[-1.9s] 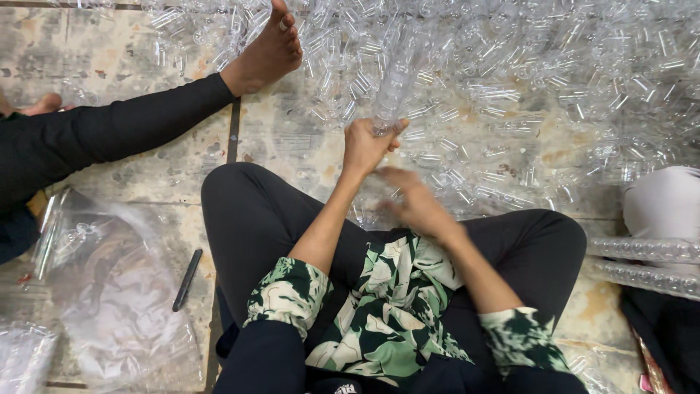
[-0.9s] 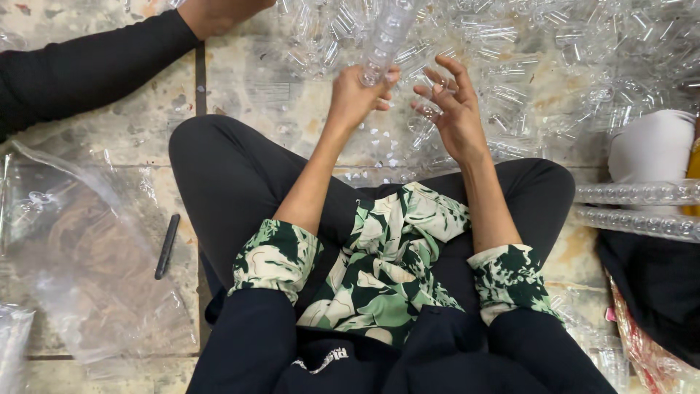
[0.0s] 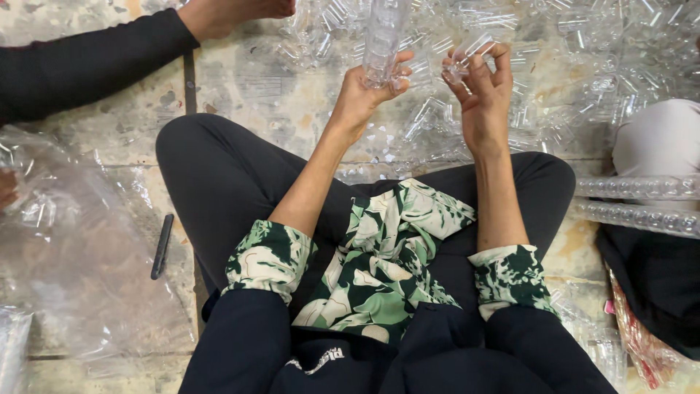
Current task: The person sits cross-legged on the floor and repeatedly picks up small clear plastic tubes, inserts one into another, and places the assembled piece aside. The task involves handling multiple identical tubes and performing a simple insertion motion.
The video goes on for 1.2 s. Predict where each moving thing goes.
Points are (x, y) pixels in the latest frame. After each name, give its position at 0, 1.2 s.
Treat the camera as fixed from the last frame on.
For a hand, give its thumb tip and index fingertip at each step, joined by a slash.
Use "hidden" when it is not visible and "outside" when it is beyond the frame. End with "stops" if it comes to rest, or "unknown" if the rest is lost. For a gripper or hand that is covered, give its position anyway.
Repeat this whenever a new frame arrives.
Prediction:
stack of clear plastic tubes: (384, 38) (433, 67)
left hand: (406, 86)/(407, 59) (408, 93)/(405, 77)
right hand: (474, 56)/(480, 49) (431, 80)/(433, 95)

